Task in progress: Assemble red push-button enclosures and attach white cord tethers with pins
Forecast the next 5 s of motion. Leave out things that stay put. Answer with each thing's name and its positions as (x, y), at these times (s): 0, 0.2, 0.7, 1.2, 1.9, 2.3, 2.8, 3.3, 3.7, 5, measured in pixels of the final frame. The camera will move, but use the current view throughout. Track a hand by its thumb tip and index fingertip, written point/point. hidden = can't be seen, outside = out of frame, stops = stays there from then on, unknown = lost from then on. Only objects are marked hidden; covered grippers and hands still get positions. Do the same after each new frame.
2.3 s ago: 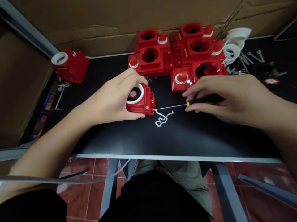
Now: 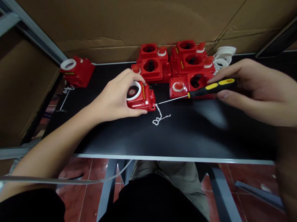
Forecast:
black and yellow screwdriver: (200, 93) (199, 95) (200, 95) (199, 96) (197, 97) (198, 96) (196, 97) (196, 95) (194, 100) (196, 97)
left hand: (145, 111)/(145, 86) (146, 112)/(145, 87) (149, 114)/(144, 86) (149, 116)/(144, 86) (149, 117)/(144, 85) (148, 114)/(143, 84) (147, 114)/(144, 85) (145, 109)/(144, 83) (145, 110)/(144, 83) (147, 113)/(143, 82)
right hand: (214, 95)/(207, 84) (213, 94)/(208, 95) (214, 100)/(205, 87) unknown

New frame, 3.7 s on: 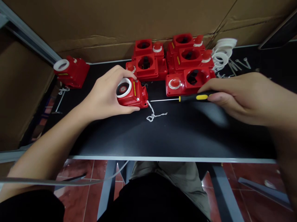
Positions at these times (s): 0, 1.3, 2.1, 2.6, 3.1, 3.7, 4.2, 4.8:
black and yellow screwdriver: (190, 98) (193, 94) (192, 96) (191, 97) (190, 97) (191, 95) stops
right hand: (204, 102)/(198, 102) (200, 104)/(198, 91) (200, 104)/(196, 93) (201, 101)/(192, 93) (199, 104)/(192, 98) (199, 105)/(197, 87) (202, 96)/(196, 88) (198, 101)/(195, 89)

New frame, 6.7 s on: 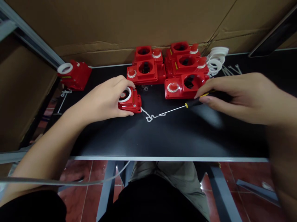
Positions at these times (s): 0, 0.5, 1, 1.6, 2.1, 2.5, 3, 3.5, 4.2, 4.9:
red push-button enclosure with white ring: (125, 101) (113, 99) stops
black and yellow screwdriver: (194, 102) (184, 121) (173, 123) (175, 129) stops
white cord tether: (150, 117) (160, 114) (160, 113) (158, 110) (155, 102) (158, 101) (158, 96) (160, 102) (162, 100) (164, 103)
T-shaped metal hammer pin: hidden hidden hidden hidden hidden hidden hidden (170, 95) (165, 103) (171, 121)
left hand: (133, 112)/(133, 91) (148, 121)/(157, 120) (152, 118)/(157, 118) (155, 109)/(153, 115) (150, 105)/(150, 112) (157, 105)/(157, 107) (164, 103)/(152, 104) (181, 106)/(155, 107) (185, 109)/(156, 108) (177, 111)/(162, 110)
right hand: (197, 100)/(194, 101) (180, 124)/(183, 119) (173, 125)/(176, 119) (246, 55)/(237, 62) unknown

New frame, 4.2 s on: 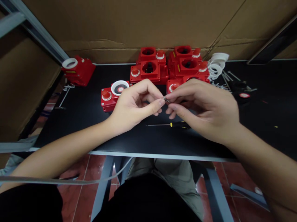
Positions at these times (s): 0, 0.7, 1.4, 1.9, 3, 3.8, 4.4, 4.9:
white cord tether: (164, 99) (165, 102) (156, 106) (162, 108) (157, 109) (157, 110) (169, 102) (167, 99)
T-shaped metal hammer pin: (167, 101) (172, 118) (173, 123) (167, 125) (164, 124) (163, 129) (165, 125) (163, 124)
left hand: (187, 106)/(158, 105) (179, 109)/(163, 108) (165, 110)/(162, 104) (167, 117)/(159, 110) (160, 114)/(158, 110) (159, 119)/(154, 112) (171, 113)/(163, 116) (170, 108)/(170, 111)
right hand: (168, 107)/(162, 108) (165, 108)/(165, 112) (165, 104)/(164, 111) (163, 107)/(164, 115) (162, 108)/(166, 112) (164, 109)/(168, 118) (174, 97)/(179, 103) (172, 96)/(176, 99)

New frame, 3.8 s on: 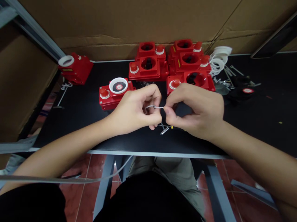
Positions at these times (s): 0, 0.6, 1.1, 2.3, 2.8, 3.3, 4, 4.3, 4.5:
white cord tether: (156, 107) (169, 99) (167, 96) (161, 101) (164, 106) (160, 107) (157, 106) (156, 108) (157, 105)
T-shaped metal hammer pin: (163, 127) (166, 123) (164, 122) (158, 127) stops
left hand: (159, 117)/(154, 110) (171, 111)/(163, 114) (171, 105)/(170, 108) (164, 108)/(163, 110) (157, 110)/(163, 114) (157, 113)/(157, 116) (148, 111)/(151, 113) (147, 110)/(148, 114) (150, 108)/(149, 113)
right hand: (165, 107)/(168, 115) (175, 94)/(179, 100) (172, 93)/(177, 96) (164, 103)/(159, 105) (168, 108)/(171, 106) (164, 106)/(162, 110) (166, 104)/(159, 107) (167, 105)/(163, 109) (165, 106)/(159, 106)

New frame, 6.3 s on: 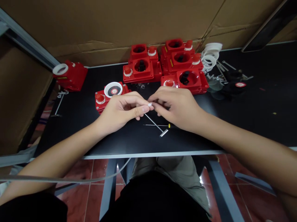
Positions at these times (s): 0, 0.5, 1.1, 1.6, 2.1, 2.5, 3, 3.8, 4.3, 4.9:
white cord tether: (150, 105) (147, 103) (147, 103) (147, 102) (152, 105) (152, 106) (155, 111) (151, 111) (151, 112) (150, 106)
left hand: (158, 111)/(152, 111) (148, 108)/(150, 107) (159, 111)/(149, 109) (156, 104)/(148, 108) (144, 110)/(148, 113) (144, 113)/(146, 118) (152, 120)/(151, 122) (150, 113)/(151, 115) (149, 117)/(151, 118) (154, 112)/(150, 115)
right hand: (151, 104)/(149, 109) (154, 106)/(152, 111) (152, 108)/(152, 112) (153, 108)/(153, 112) (162, 104)/(164, 106) (166, 99)/(167, 105) (164, 101)/(165, 107) (154, 113)/(154, 120) (152, 112)/(154, 116) (147, 118)/(152, 111)

